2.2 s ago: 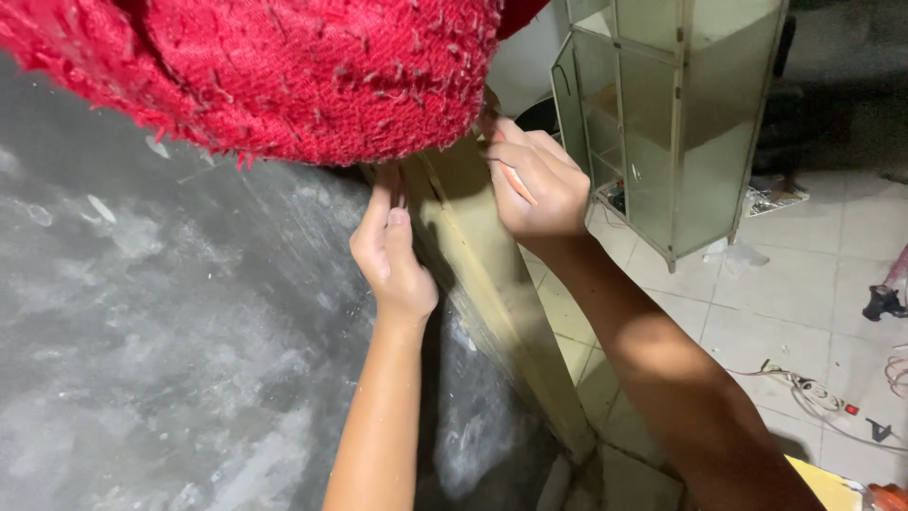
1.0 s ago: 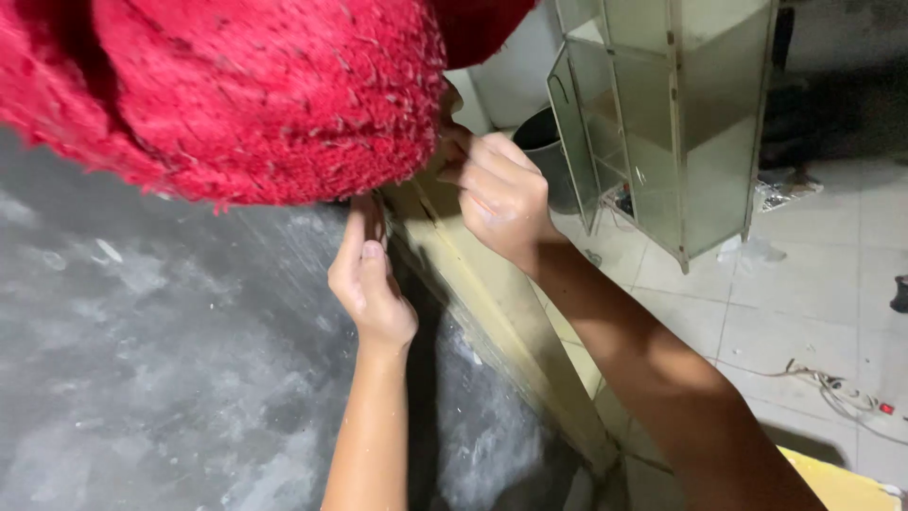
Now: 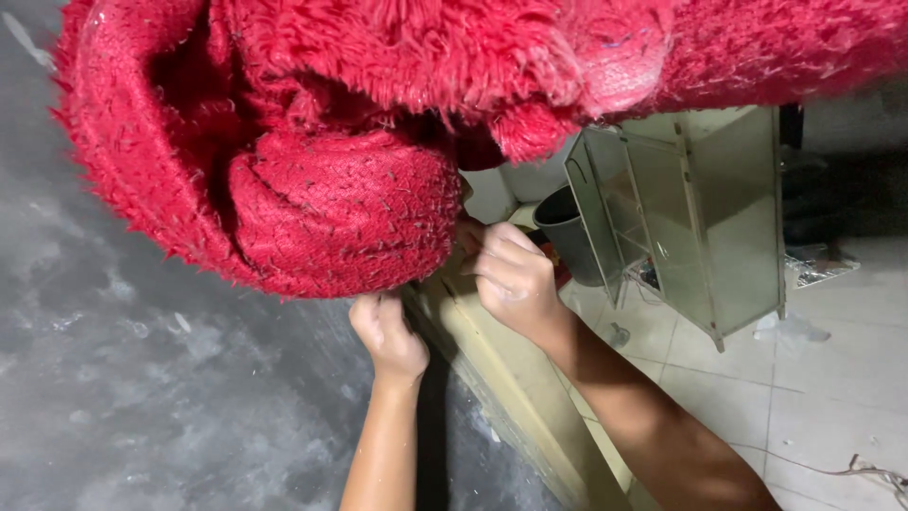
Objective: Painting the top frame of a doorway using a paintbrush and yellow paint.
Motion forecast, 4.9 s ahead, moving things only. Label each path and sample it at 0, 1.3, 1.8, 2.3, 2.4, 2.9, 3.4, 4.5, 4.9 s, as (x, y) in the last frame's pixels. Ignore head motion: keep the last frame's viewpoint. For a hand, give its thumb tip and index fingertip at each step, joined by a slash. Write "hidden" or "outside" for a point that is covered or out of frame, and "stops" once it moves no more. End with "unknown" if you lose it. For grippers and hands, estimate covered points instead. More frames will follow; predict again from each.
paintbrush with orange handle: (467, 236) (554, 372) (631, 447) outside outside outside outside outside outside
left hand: (390, 288)/(407, 277) (489, 408)/(486, 368) (554, 475)/(554, 446) outside/(623, 499) outside outside outside outside outside
right hand: (484, 263)/(480, 267) (587, 414)/(586, 419) (649, 466)/(653, 460) outside outside outside outside outside outside

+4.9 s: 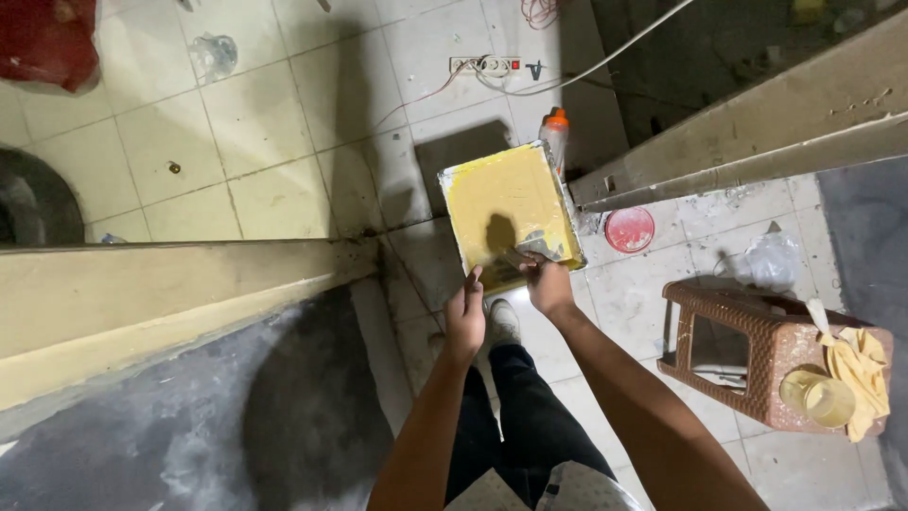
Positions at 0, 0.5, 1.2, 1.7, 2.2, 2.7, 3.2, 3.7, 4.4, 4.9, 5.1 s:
paintbrush with orange handle: (522, 258) (546, 250) (561, 250) (567, 252) stops
left hand: (476, 283)/(478, 269) (478, 278)/(479, 266) (518, 275)/(518, 264) (542, 276)/(545, 264) (536, 281)/(537, 266) (478, 298)/(481, 285) (430, 317)/(437, 298) (414, 301)/(430, 273) (374, 268)/(390, 227) (364, 207)/(389, 170) (366, 196)/(386, 160)
right hand: (524, 262)/(525, 253) (562, 250)/(566, 242) (584, 256)/(596, 247) (587, 269)/(609, 247) (593, 272)/(616, 248) (540, 276)/(549, 258) (522, 296)/(521, 282) (520, 268)/(509, 254) (547, 221)/(529, 201) (540, 200)/(523, 178) (549, 189)/(531, 168)

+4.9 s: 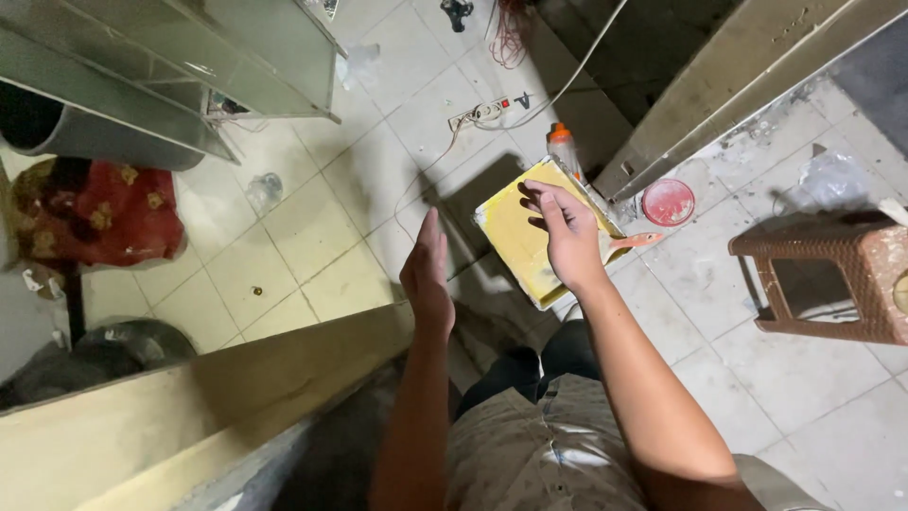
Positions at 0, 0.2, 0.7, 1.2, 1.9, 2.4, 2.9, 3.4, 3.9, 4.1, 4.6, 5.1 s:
left hand: (420, 246)/(429, 215) (419, 238)/(425, 209) (445, 210)/(449, 175) (455, 123)/(477, 103) (476, 111)/(499, 95) (494, 80)/(521, 70) (521, 81)/(548, 79) (508, 42)/(540, 48) (529, 17)/(563, 38) (552, 33)/(585, 54) (577, 20)/(610, 41) (601, 17)/(624, 54)
right hand: (546, 193)/(528, 183) (550, 182)/(531, 173) (594, 136)/(570, 131) (613, 106)/(591, 101) (641, 106)/(614, 106) (650, 96)/(629, 93) (682, 115)/(654, 107) (659, 101)/(636, 96) (623, 136)/(620, 125) (644, 161)/(640, 147) (669, 174)/(659, 161) (608, 168)/(621, 160)

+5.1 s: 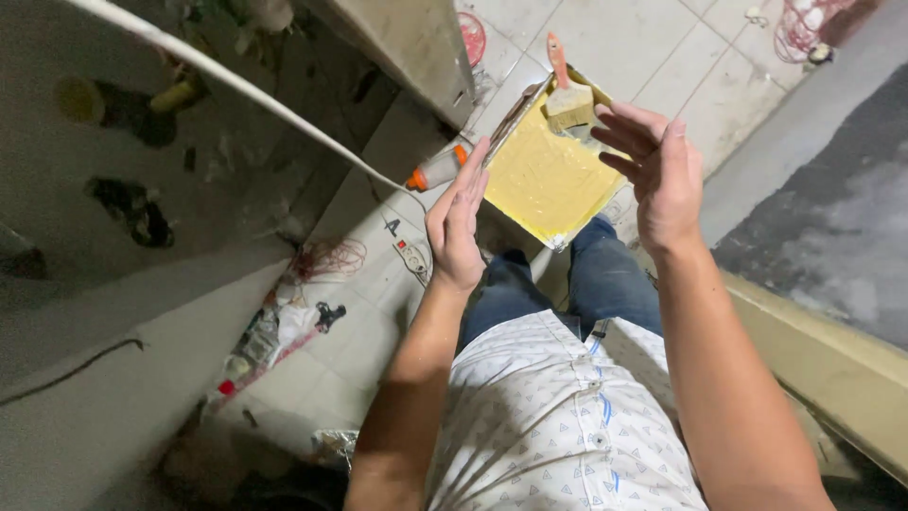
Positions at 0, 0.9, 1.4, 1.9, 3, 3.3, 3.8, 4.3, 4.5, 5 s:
paintbrush with orange handle: (566, 92) (566, 92) (566, 92) (566, 92) (566, 92) (566, 92) (566, 92) (566, 92) (566, 92) (577, 70)
left hand: (460, 192)/(480, 148) (527, 228)/(545, 178) (527, 172)/(558, 124) (510, 142)/(551, 105) (482, 239)/(516, 197) (494, 206)/(526, 174) (501, 166)/(529, 145) (520, 110)/(543, 98) (523, 97)/(545, 86) (510, 92)/(528, 81)
right hand: (687, 121)/(619, 108) (786, 168)/(691, 142) (798, 169)/(718, 127) (705, 206)/(679, 166) (650, 266)/(630, 230) (646, 255)/(630, 223) (617, 224)/(606, 199) (602, 143)/(607, 130) (599, 130)/(604, 119) (552, 61)/(575, 45)

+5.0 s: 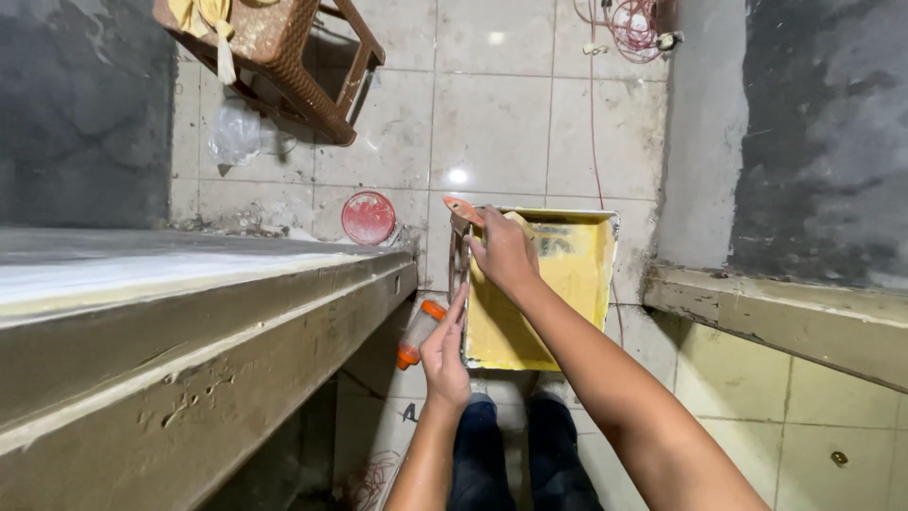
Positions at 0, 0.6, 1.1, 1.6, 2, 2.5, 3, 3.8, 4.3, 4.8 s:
paintbrush with orange handle: (497, 221) (499, 228) (511, 226) (542, 286) (534, 326) (545, 320) (530, 352) (507, 350) (505, 341) (531, 351)
left hand: (453, 322)/(462, 289) (451, 327)/(461, 299) (430, 336)/(438, 311) (493, 349)/(504, 328) (509, 365)/(527, 358) (508, 365)/(516, 345) (509, 363)/(515, 343) (493, 360)/(499, 340) (476, 358)/(481, 336) (486, 353)/(491, 333)
right hand: (469, 238)/(480, 210) (453, 214)/(454, 202) (470, 233)/(479, 221) (554, 307)/(558, 300) (553, 356)/(564, 350) (559, 353)/(563, 341) (557, 372)/(559, 364) (525, 368)/(534, 366) (513, 361)/(517, 355) (551, 363)/(552, 354)

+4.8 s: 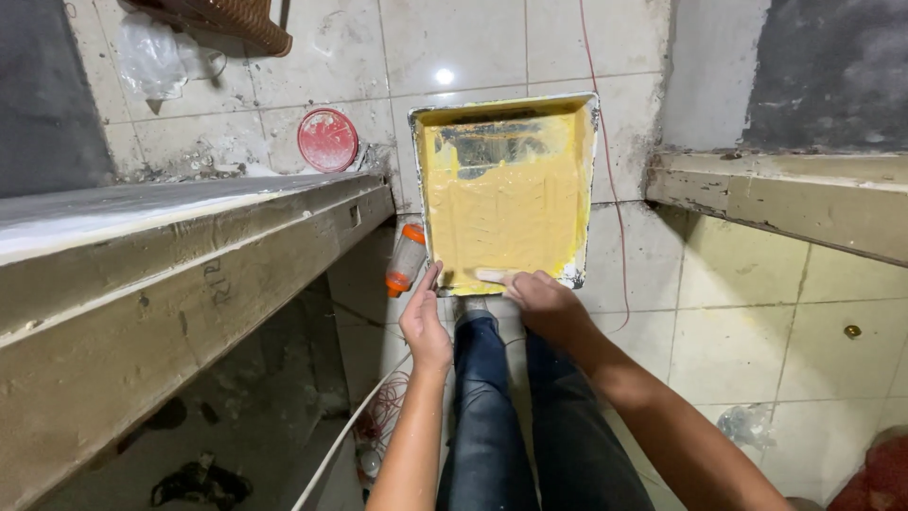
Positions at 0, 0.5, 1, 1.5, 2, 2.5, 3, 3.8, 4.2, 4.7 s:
paintbrush with orange handle: (495, 277) (529, 254) (542, 245) (523, 234) (455, 276) (465, 249) (467, 288) (483, 279) (551, 238) (472, 285)
left hand: (429, 293)/(436, 268) (438, 298)/(443, 274) (428, 301)/(433, 277) (428, 304)/(433, 279) (419, 303)/(425, 279) (403, 307)/(411, 284) (398, 310)/(405, 287) (410, 316)/(417, 291) (431, 304)/(439, 282) (423, 309)/(429, 286)
right hand: (506, 294)/(507, 284) (535, 289)/(536, 276) (552, 271)/(552, 260) (527, 263)/(532, 251) (462, 306)/(460, 294) (466, 292)/(468, 281) (473, 308)/(472, 302) (497, 287)/(505, 287) (553, 258)/(556, 249) (485, 301)/(485, 291)

